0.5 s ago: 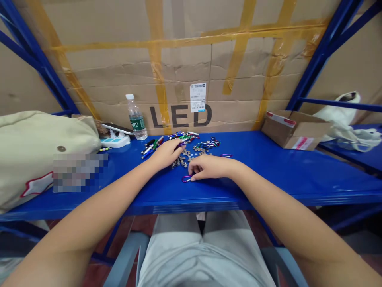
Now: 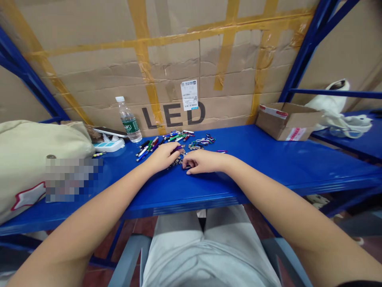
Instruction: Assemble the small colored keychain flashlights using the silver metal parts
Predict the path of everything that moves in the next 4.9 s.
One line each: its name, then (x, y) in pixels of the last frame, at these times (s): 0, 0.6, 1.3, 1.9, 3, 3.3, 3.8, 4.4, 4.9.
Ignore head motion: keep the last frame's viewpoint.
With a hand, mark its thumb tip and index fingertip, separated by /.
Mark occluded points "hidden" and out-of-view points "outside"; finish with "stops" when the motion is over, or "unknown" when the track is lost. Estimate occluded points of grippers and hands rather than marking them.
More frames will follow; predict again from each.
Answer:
purple keychain flashlight body: (177, 148) (179, 150) (178, 144) (177, 144) (170, 144) (164, 143) (174, 146) (174, 146) hidden
purple flashlight cap with clip: (186, 167) (189, 168) (185, 152) (184, 153) hidden hidden hidden hidden hidden
blue keychain flashlight body: hidden hidden hidden hidden hidden hidden (155, 142) (158, 144) (178, 152)
left hand: (183, 150)/(180, 153) (184, 152)/(180, 156) (182, 148)/(178, 154) (184, 147)/(178, 154) (175, 145)/(174, 148) (169, 145)/(168, 142) (154, 146)/(154, 146) (154, 147)/(152, 148) (174, 154)/(176, 153)
right hand: (189, 173)/(184, 170) (192, 169)/(194, 170) (185, 155)/(187, 154) (185, 154)/(188, 152) (193, 143)/(198, 149) (196, 151)/(202, 155) (196, 156)/(199, 159) (195, 157)/(197, 159) (192, 154)/(191, 154)

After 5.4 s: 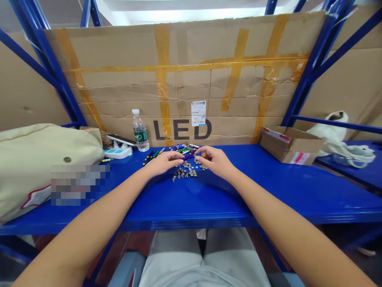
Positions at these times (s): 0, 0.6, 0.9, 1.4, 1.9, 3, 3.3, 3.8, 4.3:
blue keychain flashlight body: (187, 157) (184, 161) (181, 161) (179, 161) (184, 163) (181, 163) stops
left hand: (184, 161)/(185, 158) (187, 166)/(188, 164) (186, 163)/(187, 159) (184, 165)/(182, 164) (186, 169)/(186, 167) (184, 167)/(183, 165) (185, 168)/(183, 165) stops
right hand: (196, 158)/(196, 156) (195, 161)/(194, 160) (194, 162)/(191, 158) (197, 176)/(195, 175) (193, 160)/(194, 161) (197, 167)/(196, 166) (198, 167)/(198, 167) stops

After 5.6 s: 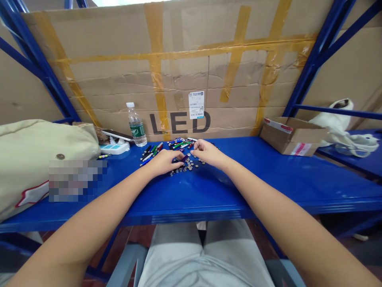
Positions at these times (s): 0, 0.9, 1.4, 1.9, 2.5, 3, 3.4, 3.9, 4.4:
blue keychain flashlight body: (181, 159) (181, 159) (182, 159) (179, 156) (185, 155) (187, 156) (189, 150) (189, 152) (184, 153)
left hand: (184, 164)/(184, 161) (182, 163)/(183, 160) (183, 164)/(184, 162) (182, 160)/(182, 159) (182, 161)/(183, 160) (183, 160)/(186, 158) (187, 155)/(188, 154) (188, 156)/(188, 161) (182, 152)/(180, 162)
right hand: (191, 152)/(194, 151) (196, 169)/(194, 169) (190, 155)/(189, 154) (190, 160)/(190, 160) (194, 151)/(195, 152) (195, 150)/(196, 155) (196, 144)/(199, 152) (197, 144)/(200, 154) (196, 153)/(197, 156)

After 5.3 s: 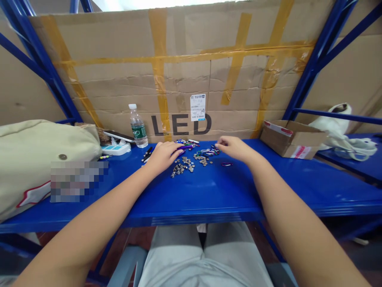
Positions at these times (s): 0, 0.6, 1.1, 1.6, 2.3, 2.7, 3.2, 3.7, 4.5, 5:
blue keychain flashlight body: (185, 147) (186, 152) (182, 153) (185, 150) (178, 143) (184, 157) (184, 155) (185, 139) hidden hidden
blue flashlight cap with clip: (214, 147) (209, 156) (191, 159) (190, 164) hidden hidden hidden hidden hidden hidden
left hand: (182, 151)/(184, 146) (184, 155)/(185, 153) (190, 154)/(185, 157) (190, 154)/(185, 156) (184, 148)/(185, 148) (191, 161)/(181, 167) (189, 157)/(184, 162) (186, 141)/(183, 140) (171, 156)/(174, 156) (165, 158)/(170, 153)
right hand: (215, 145)/(218, 148) (209, 158)/(212, 161) (191, 158)/(192, 161) (190, 164)/(193, 161) (194, 159)/(196, 158) (196, 154)/(198, 156) (194, 156)/(196, 158) (207, 155)/(205, 156) (206, 158)/(207, 161) (208, 159)/(208, 160)

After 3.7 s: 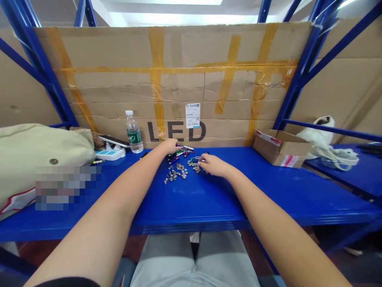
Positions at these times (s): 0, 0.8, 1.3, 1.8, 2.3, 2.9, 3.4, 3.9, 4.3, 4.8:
dark keychain flashlight body: hidden hidden (163, 160) (165, 159) (171, 164) (177, 166) stops
left hand: (181, 148)/(178, 146) (165, 162)/(169, 162) (159, 164)/(164, 159) (164, 162)/(169, 158) (172, 168)/(177, 164) (177, 172)/(182, 167) (178, 171)/(183, 167) (178, 169)/(182, 166) stops
right hand: (200, 162)/(199, 163) (199, 164)/(200, 168) (201, 166)/(201, 167) (200, 171)/(200, 170) (199, 173)/(197, 173) (186, 168)/(186, 165) (187, 168)/(186, 165) (187, 169)/(185, 167) (188, 169)/(182, 164) (189, 166)/(187, 165)

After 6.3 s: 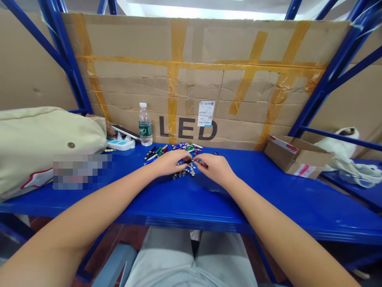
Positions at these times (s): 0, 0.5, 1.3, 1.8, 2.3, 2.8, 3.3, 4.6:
right hand: (196, 162)/(194, 161) (200, 162)/(196, 162) (197, 168)/(196, 169) (195, 159)/(197, 162) (196, 160)/(196, 161) (204, 159)/(200, 159) (205, 168)/(203, 169) (195, 162)/(194, 161)

